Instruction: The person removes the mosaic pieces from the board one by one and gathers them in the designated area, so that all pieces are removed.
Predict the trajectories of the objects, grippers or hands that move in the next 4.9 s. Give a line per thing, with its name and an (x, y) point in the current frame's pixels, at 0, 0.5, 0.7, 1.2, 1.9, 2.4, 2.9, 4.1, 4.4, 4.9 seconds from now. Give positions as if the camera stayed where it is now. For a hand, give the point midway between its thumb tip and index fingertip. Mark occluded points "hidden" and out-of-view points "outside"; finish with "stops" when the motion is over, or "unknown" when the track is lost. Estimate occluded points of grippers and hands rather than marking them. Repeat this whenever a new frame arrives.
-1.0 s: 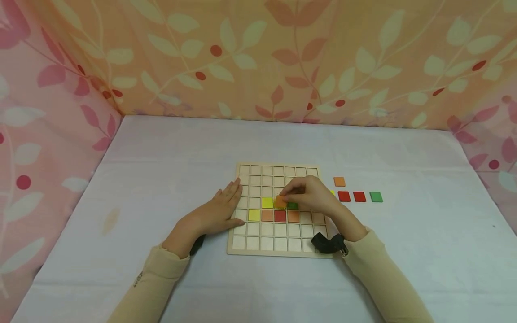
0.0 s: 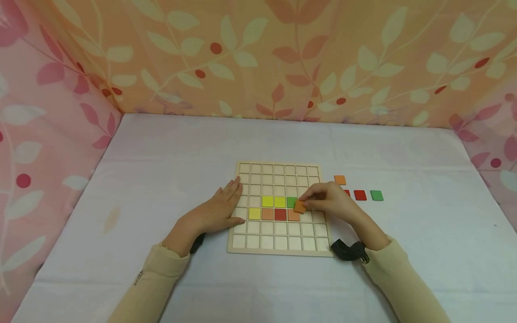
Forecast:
orange square tile: (300, 206) (312, 210) (317, 211) (330, 211) (335, 210) (334, 208) stops
right hand: (301, 205) (313, 208) (318, 209) (332, 209) (338, 208) (335, 206) (333, 206) (312, 200) (298, 195) (279, 188)

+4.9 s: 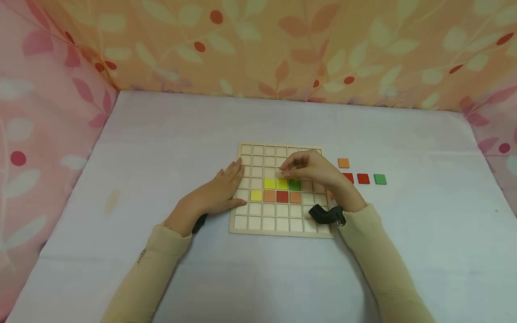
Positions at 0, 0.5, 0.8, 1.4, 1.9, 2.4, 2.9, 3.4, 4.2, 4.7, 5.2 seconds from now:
right hand: (283, 173) (274, 175) (272, 179) (270, 181) (270, 181) (270, 181) (270, 179) (270, 181) (271, 181) (274, 176) (278, 176)

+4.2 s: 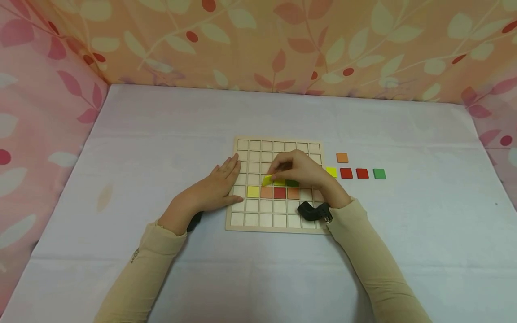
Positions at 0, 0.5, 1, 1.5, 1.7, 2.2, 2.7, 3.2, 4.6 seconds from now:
yellow square tile: (268, 180) (269, 176) (272, 175) (276, 176) (280, 177) (294, 178) (303, 181) (315, 183) (345, 189)
right hand: (269, 178) (271, 173) (275, 173) (279, 173) (283, 174) (296, 176) (307, 178) (320, 181) (350, 186)

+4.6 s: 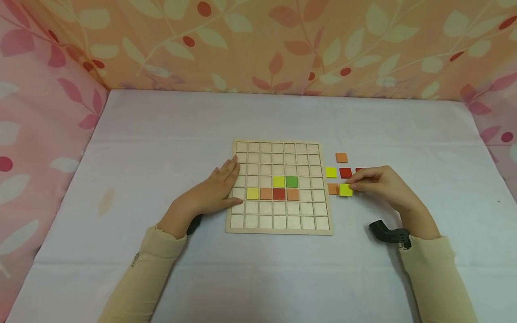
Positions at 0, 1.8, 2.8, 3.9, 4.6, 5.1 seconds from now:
right hand: (350, 186) (354, 184) (352, 181) (305, 175) (284, 174) (282, 173)

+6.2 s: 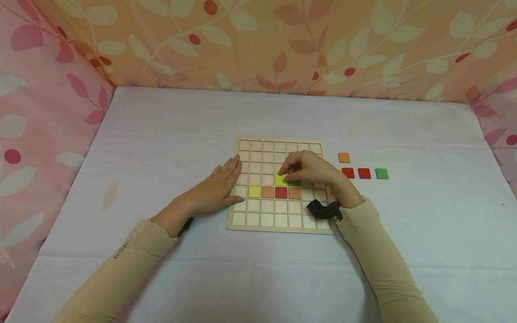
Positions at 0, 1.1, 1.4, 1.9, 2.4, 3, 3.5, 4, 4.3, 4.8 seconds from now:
yellow square tile: (280, 180) (281, 181) (282, 181) (287, 179) (297, 182) (313, 188) (320, 188) (328, 188) (331, 188) (338, 190)
right hand: (281, 179) (281, 179) (282, 179) (288, 176) (299, 180) (315, 185) (322, 186) (330, 186) (332, 187) (340, 187)

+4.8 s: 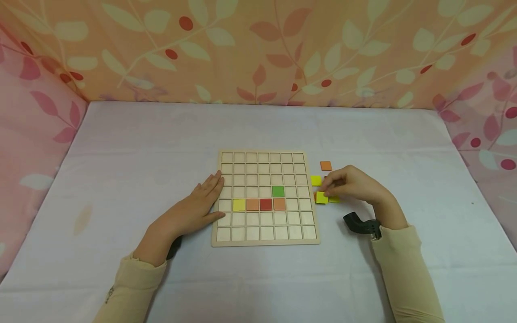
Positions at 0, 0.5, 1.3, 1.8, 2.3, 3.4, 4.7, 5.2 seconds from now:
yellow square tile: (322, 197) (330, 195) (340, 195) (348, 196) stops
right hand: (323, 195) (332, 194) (341, 193) (348, 194) (350, 193) (348, 189) (281, 188) (277, 188)

